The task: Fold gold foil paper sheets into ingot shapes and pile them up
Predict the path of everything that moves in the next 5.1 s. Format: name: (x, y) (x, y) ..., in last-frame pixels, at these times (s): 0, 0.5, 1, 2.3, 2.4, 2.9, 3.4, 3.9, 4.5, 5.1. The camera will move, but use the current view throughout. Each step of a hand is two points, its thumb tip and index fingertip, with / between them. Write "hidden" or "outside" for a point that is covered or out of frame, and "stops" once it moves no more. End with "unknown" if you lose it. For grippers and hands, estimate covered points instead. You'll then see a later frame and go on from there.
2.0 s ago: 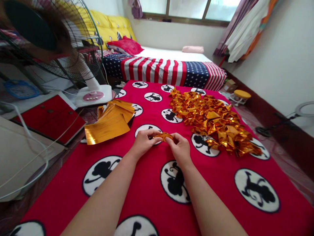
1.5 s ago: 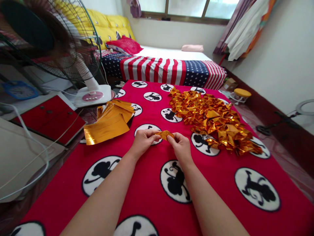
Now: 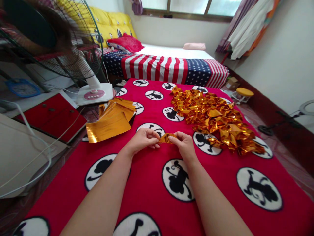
folded gold foil ingot: (166, 138) (168, 135) (168, 136) (166, 137) (165, 138) (165, 136) (167, 133) stops
left hand: (163, 141)/(160, 139) (164, 139)/(162, 138) (167, 139)/(165, 133) (167, 136)/(165, 137) (165, 134)/(166, 137) (163, 132)/(161, 136) (165, 136)/(166, 131) (164, 133)/(163, 130) (163, 134)/(163, 131) (158, 133)/(162, 130)
right hand: (169, 137)/(172, 142) (171, 134)/(172, 140) (170, 136)/(172, 141) (169, 135)/(169, 139) (170, 135)/(170, 141) (170, 135)/(169, 138) (176, 131)/(175, 133) (172, 132)/(172, 133) (172, 133)/(171, 135) (168, 136)/(168, 133)

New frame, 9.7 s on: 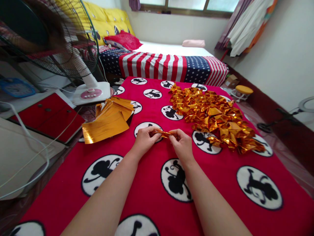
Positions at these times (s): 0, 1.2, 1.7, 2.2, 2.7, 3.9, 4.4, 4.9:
left hand: (161, 134)/(162, 132) (161, 135)/(162, 132) (161, 134)/(162, 132) (159, 135)/(161, 129) (158, 134)/(159, 137) stops
right hand: (171, 136)/(168, 135) (170, 135)/(168, 134) (170, 135)/(169, 134) (171, 135)/(169, 133) (173, 135)/(171, 132) (172, 136)/(172, 141) stops

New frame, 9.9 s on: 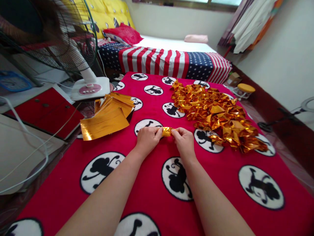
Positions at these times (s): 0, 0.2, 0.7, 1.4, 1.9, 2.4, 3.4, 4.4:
folded gold foil ingot: (167, 132) (168, 131) (168, 132) (165, 130) (165, 130) (164, 130) (166, 130) (167, 124)
left hand: (162, 129)/(160, 136) (163, 129)/(161, 137) (163, 129)/(161, 137) (161, 126)/(159, 134) (160, 124)/(160, 135) (159, 123)/(156, 136) (160, 123)/(156, 136) (159, 126)/(158, 118)
right hand: (172, 129)/(172, 136) (174, 129)/(173, 136) (175, 128)/(175, 136) (171, 129)/(171, 138) (172, 129)/(171, 139) (171, 130)/(171, 139) (173, 128)/(175, 140) (177, 127)/(175, 126)

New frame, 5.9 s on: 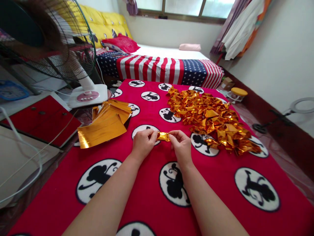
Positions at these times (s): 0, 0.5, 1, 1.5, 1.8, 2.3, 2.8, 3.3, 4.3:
folded gold foil ingot: (163, 136) (161, 137) (161, 136) (167, 132) (180, 128) (172, 131) (169, 127) (165, 130) (167, 105)
left hand: (157, 132)/(154, 141) (155, 131)/(154, 140) (156, 130)/(155, 139) (154, 128)/(155, 140) (153, 127)/(155, 139) (164, 136)/(163, 138) (160, 132)/(156, 127) (155, 126)/(151, 127) (162, 108)/(160, 112)
right hand: (169, 135)/(169, 135) (166, 136)/(165, 138) (166, 135)/(166, 138) (175, 130)/(172, 134) (178, 134)/(182, 137) (173, 135)/(177, 138) (176, 128)/(173, 132) (177, 128)/(176, 125) (176, 130)/(173, 128)

